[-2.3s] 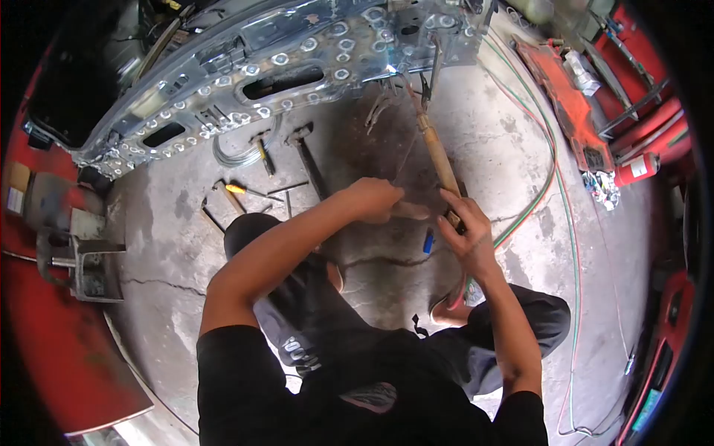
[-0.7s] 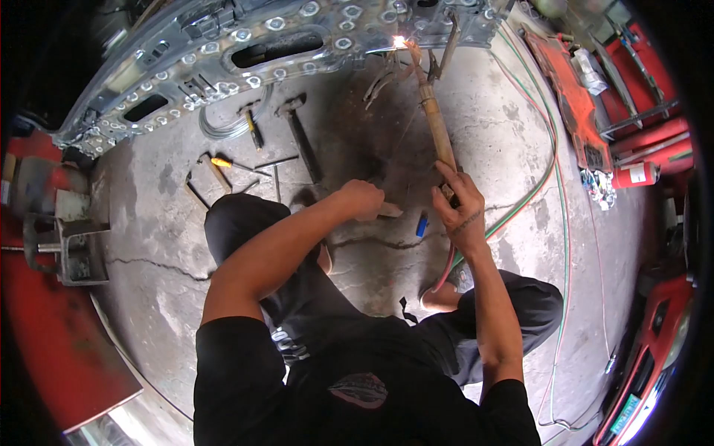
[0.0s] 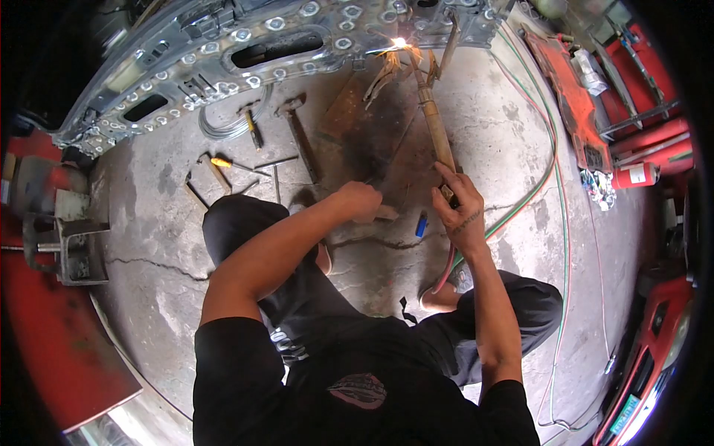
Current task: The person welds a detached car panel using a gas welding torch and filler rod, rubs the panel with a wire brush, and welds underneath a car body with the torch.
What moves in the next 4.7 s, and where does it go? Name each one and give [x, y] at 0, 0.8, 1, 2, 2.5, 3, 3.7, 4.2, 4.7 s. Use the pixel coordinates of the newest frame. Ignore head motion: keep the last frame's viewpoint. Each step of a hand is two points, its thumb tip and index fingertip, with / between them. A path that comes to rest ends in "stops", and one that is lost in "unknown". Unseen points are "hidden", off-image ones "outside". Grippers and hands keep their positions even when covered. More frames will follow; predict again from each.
brass gas welding torch: [437, 129] [437, 127] [438, 127] [433, 126] [436, 127] [437, 126] [449, 135] [512, 181] [512, 180]
flat metal bar: [383, 211] [387, 186] [385, 165] [343, 61] [352, 72] [361, 73] [367, 76] [360, 89] [366, 68]
left hand: [367, 218]/[367, 209] [372, 189]/[364, 186] [371, 173]/[360, 167] [339, 88]/[327, 97] [350, 100]/[332, 98] [359, 103]/[348, 108] [369, 103]/[350, 101] [361, 109]/[345, 108] [372, 100]/[357, 98]
right hand: [438, 191]/[440, 166] [436, 191]/[440, 163] [437, 190]/[440, 165] [433, 190]/[436, 164] [434, 192]/[439, 166] [435, 191]/[440, 165] [451, 214]/[456, 185] [498, 261]/[507, 234] [499, 256]/[506, 231]

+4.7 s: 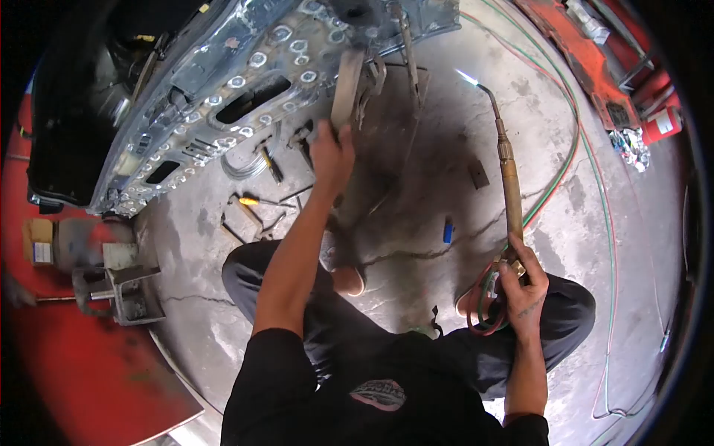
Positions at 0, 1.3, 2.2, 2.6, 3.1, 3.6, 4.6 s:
brass gas welding torch: [510, 178] [540, 184] [509, 196] [501, 194] [474, 198] [414, 156] [404, 153]
flat metal bar: [346, 89] [342, 121] [364, 171] stops
thin filler rod: [382, 201] [382, 201] [425, 209] [426, 201] [407, 183] [310, 165] [351, 119]
left hand: [349, 126]/[336, 128] [347, 146]/[333, 149] [416, 234]/[414, 231] [418, 234]/[417, 229] [397, 193]/[396, 199] [310, 153]/[318, 144] [313, 147]/[316, 147]
right hand: [504, 269]/[511, 239] [523, 271]/[532, 242] [504, 264]/[513, 233] [499, 271]/[508, 237] [483, 284]/[489, 243] [417, 225]/[423, 188] [401, 221]/[406, 184]

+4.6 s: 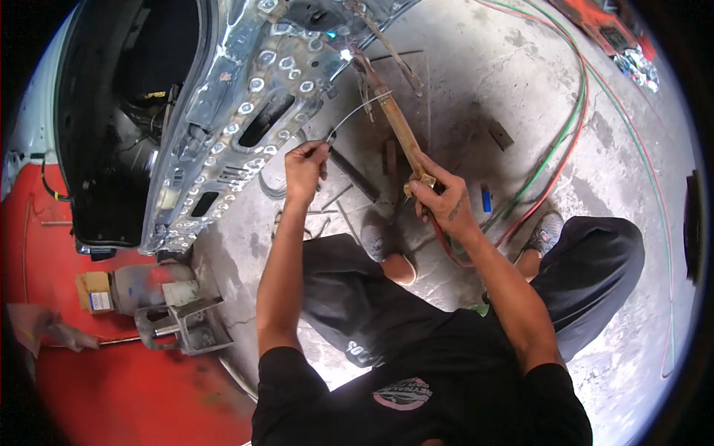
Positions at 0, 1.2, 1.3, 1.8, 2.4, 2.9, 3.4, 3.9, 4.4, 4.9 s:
thin filler rod: [353, 111] [327, 106] [326, 107] [321, 103] stops
left hand: [326, 145]/[329, 145] [319, 135]/[319, 130] [321, 133]/[320, 128] [321, 126]/[320, 122] [320, 125]/[319, 119] stops

